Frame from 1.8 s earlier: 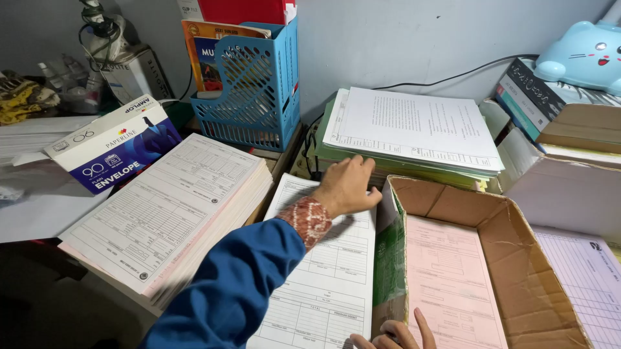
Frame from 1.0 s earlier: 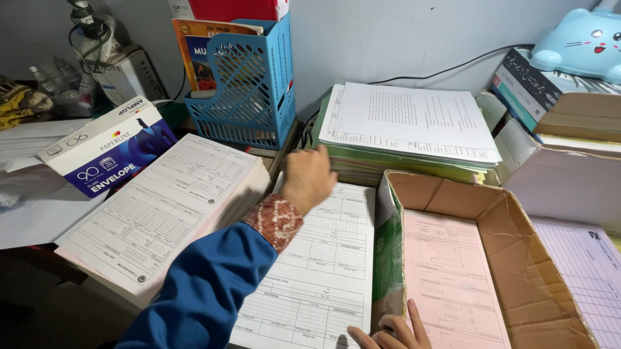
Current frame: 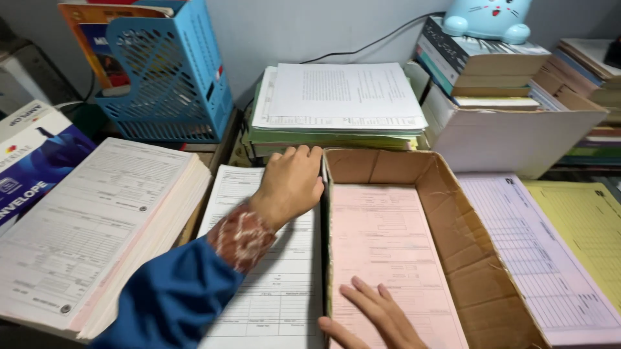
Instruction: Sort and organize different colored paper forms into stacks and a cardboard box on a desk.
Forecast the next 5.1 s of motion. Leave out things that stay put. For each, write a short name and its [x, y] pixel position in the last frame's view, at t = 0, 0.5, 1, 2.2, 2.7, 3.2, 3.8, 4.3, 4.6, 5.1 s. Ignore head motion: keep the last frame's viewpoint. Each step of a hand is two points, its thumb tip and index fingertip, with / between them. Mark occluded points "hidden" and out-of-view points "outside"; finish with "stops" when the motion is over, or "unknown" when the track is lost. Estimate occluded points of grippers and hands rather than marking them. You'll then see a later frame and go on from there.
pink form with faint print: [385, 267] [385, 267] [407, 269] [587, 305] outside [558, 265] [515, 255] [529, 289] stops
yellow form with round logos: hidden hidden hidden [373, 271] [373, 271] [373, 271] [373, 271] [380, 268] [380, 266] [431, 277]
left hand: [320, 180]/[318, 161] outside [369, 345]/outside unknown
right hand: [352, 338]/[322, 314] outside [457, 348]/[447, 337] outside outside outside outside outside [559, 310]/[562, 277] [465, 280]/[447, 249]

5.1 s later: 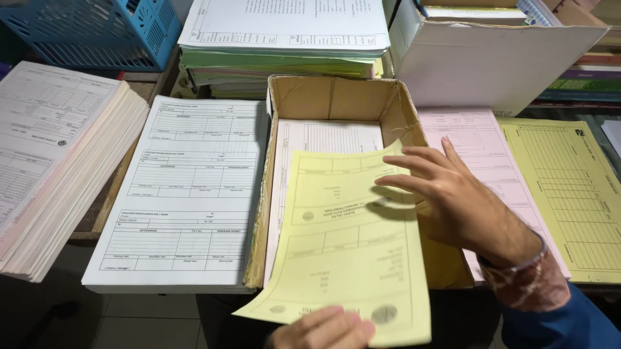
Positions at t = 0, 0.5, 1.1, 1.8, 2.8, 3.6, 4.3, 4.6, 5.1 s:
yellow form with round logos: [376, 218] [439, 234] outside [548, 214] [532, 206] [524, 212] [522, 215] [527, 213] [547, 213]
right hand: [397, 219]/[381, 188] [618, 253]/[597, 237] outside [602, 294]/[589, 280] outside outside outside outside outside

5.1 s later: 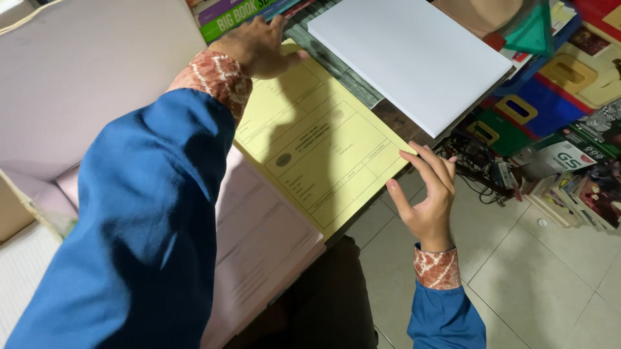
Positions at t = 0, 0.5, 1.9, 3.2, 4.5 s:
yellow form with round logos: [315, 143] [301, 114] stops
white form with long lined table: [24, 271] [24, 271] [55, 333] outside outside
left hand: [309, 54]/[282, 21] outside/[303, 299] outside outside outside
right hand: [390, 179]/[400, 155] [412, 175]/[431, 134] outside outside outside

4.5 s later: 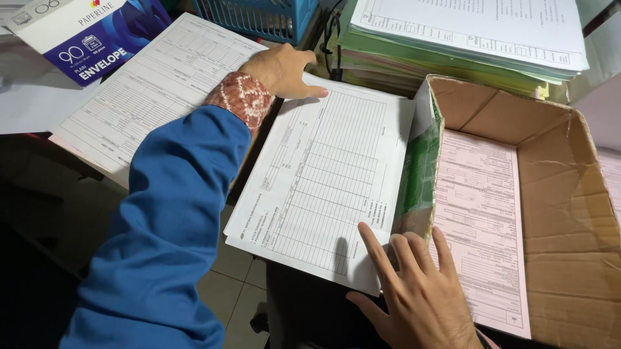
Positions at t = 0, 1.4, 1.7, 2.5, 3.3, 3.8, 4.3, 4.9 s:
pink form with dark print: [475, 228] [475, 228] [475, 228] [475, 228] [475, 228] [475, 228] [475, 228] [483, 252]
left hand: [327, 95]/[313, 62] [375, 63]/[370, 53] [244, 250]/[225, 203] [313, 302]/[330, 232] [349, 293]/[320, 246] [361, 287]/[339, 229] outside [468, 331]/[473, 330]
right hand: [349, 295]/[364, 225] [354, 286]/[367, 215] [358, 284]/[366, 217] [489, 335]/[502, 292] [392, 145]/[374, 126] [341, 97]/[358, 84] [386, 102]/[397, 67] [602, 348]/[590, 333]

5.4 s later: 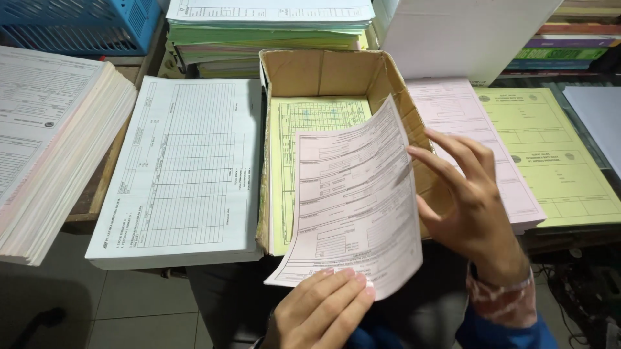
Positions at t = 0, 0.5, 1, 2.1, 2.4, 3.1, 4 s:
pink form with dark print: [351, 204] [466, 207] [540, 167] [464, 165] [480, 162] [472, 155] [472, 155]
yellow form with dense grid: [310, 121] [310, 121] [310, 121] [310, 121] [310, 121] [310, 121] [380, 206]
left hand: [357, 300]/[371, 291] [384, 300]/[379, 269] [449, 96]/[435, 103] [444, 129]/[434, 103] [494, 220]/[489, 162] [390, 267]/[378, 217] [376, 303]/[381, 290]
right hand: [410, 199]/[413, 151] [552, 190]/[543, 192] [608, 260]/[596, 261] [535, 230]/[557, 206] [534, 223]/[550, 204] [549, 232]/[565, 211] [450, 230]/[436, 224]

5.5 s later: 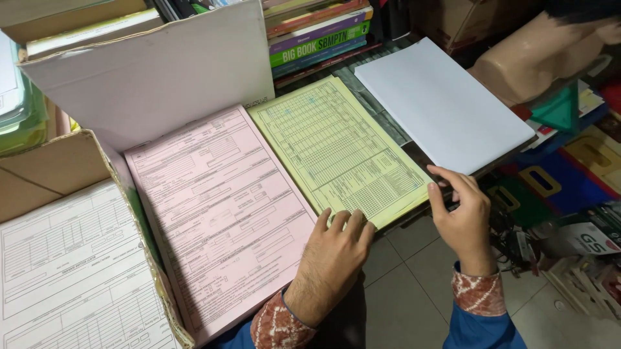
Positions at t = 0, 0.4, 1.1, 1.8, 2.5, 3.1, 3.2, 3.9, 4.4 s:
white form with two tables and round logos: [78, 281] [78, 281] [78, 281] [105, 336] outside outside outside outside [18, 317]
left hand: [355, 246]/[365, 224] [350, 233]/[357, 236] unknown
right hand: [433, 185]/[429, 168] [417, 209]/[424, 177] [403, 237]/[403, 226] outside outside outside outside outside outside

